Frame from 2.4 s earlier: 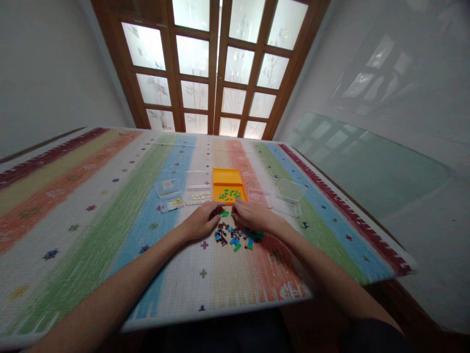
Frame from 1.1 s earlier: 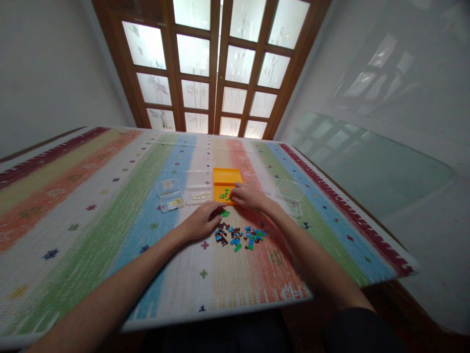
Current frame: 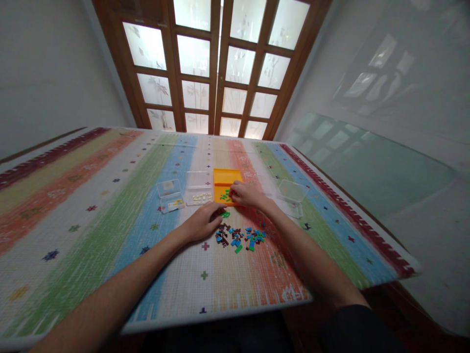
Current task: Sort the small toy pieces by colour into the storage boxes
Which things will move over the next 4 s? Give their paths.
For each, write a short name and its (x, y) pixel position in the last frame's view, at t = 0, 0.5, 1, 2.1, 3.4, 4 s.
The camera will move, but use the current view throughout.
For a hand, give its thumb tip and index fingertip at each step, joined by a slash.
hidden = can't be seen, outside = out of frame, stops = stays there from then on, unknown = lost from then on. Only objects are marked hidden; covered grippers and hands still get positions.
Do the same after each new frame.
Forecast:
small green toy piece: hidden hidden (225, 212) (229, 214) (233, 212) (236, 196)
right hand: (234, 196)/(230, 197) (235, 200)/(231, 200) (230, 218)/(224, 215) (236, 216)/(229, 218) (241, 218)/(233, 218) (237, 202)/(234, 202)

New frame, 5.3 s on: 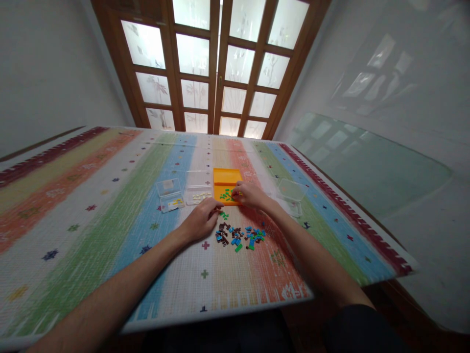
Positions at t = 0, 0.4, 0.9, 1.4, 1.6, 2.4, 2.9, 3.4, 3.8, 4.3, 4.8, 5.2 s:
small green toy piece: hidden hidden hidden hidden hidden (224, 212) (225, 211) (228, 213) (225, 210) (225, 209) (231, 194) (221, 190)
right hand: (235, 197)/(232, 199) (235, 198)/(233, 199) (233, 198)/(231, 199) (236, 197)/(233, 199) (235, 197)/(232, 198) (228, 218)/(225, 216) (230, 215)/(228, 218) (232, 215)/(228, 216) (229, 216)/(227, 216) (228, 216)/(227, 217) (231, 196)/(230, 197) (223, 191)/(221, 192)

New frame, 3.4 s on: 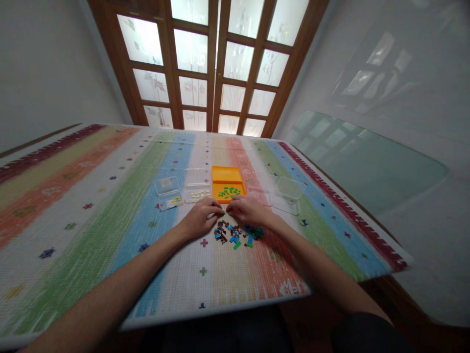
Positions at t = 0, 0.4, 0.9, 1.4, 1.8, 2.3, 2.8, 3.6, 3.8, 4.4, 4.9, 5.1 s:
small green toy piece: (226, 211) (224, 208) (224, 207) (229, 192) (220, 188) hidden hidden hidden hidden hidden hidden hidden
right hand: (231, 213)/(227, 214) (228, 214)/(225, 214) (226, 214)/(226, 215) (230, 194)/(229, 195) (221, 189)/(219, 190) (230, 198)/(228, 199) (230, 215)/(228, 216) stops

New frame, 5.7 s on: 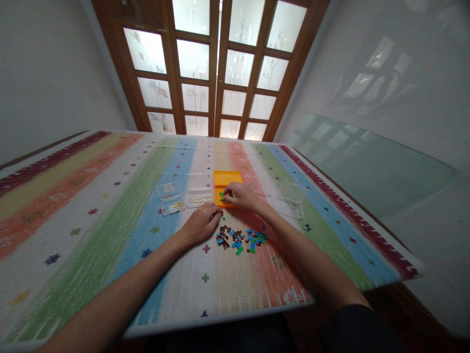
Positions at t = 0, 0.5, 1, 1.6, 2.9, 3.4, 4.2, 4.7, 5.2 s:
small green toy piece: (224, 219) (224, 219) (224, 219) (224, 217) (244, 200) hidden hidden hidden hidden
left hand: (220, 214)/(222, 219) (219, 215)/(222, 219) (217, 213)/(221, 216) (217, 214)/(221, 215) (217, 215)/(221, 217) (220, 216)/(221, 220) (226, 222)/(228, 226) stops
right hand: (226, 197)/(225, 199) (226, 195)/(221, 197) (229, 215)/(227, 216) (227, 218)/(225, 217) (245, 203)/(240, 204) (266, 237)/(262, 240) (264, 240)/(260, 241) (263, 236)/(263, 238) (262, 236)/(260, 240)

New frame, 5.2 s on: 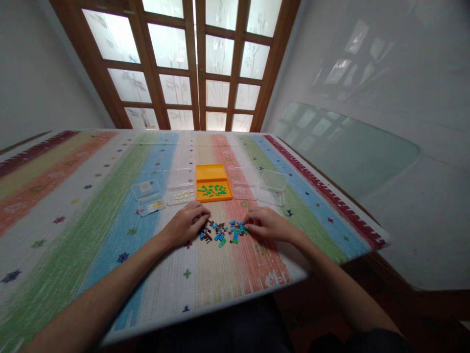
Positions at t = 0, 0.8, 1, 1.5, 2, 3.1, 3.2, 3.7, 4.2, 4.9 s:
small green toy piece: hidden hidden hidden hidden hidden (241, 226) (240, 225) (236, 215) stops
right hand: (245, 227)/(244, 230) (247, 225)/(245, 227) (248, 219)/(245, 222) (244, 228)/(245, 232) (243, 230)/(244, 233) (245, 228)/(243, 231) (245, 228)/(242, 230) (239, 217)/(238, 217) (245, 231)/(247, 227) (248, 233)/(247, 234)

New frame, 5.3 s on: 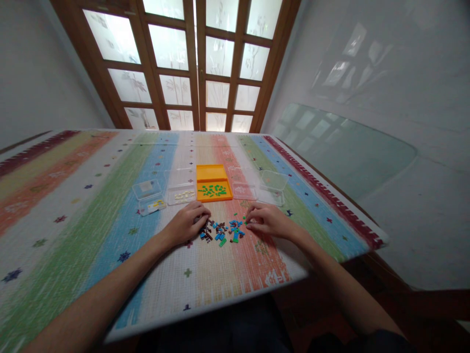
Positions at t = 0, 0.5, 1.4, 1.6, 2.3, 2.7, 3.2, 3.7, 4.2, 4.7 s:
small green toy piece: hidden hidden hidden hidden hidden (238, 229) (240, 224) (241, 209) stops
right hand: (247, 226)/(247, 227) (244, 222)/(245, 224) (239, 213)/(236, 214) (240, 213)/(236, 214) (238, 215)/(236, 217) (239, 231)/(242, 233) (242, 224)/(243, 227) (246, 212)/(243, 214) (240, 236)/(236, 237) (245, 237)/(240, 236)

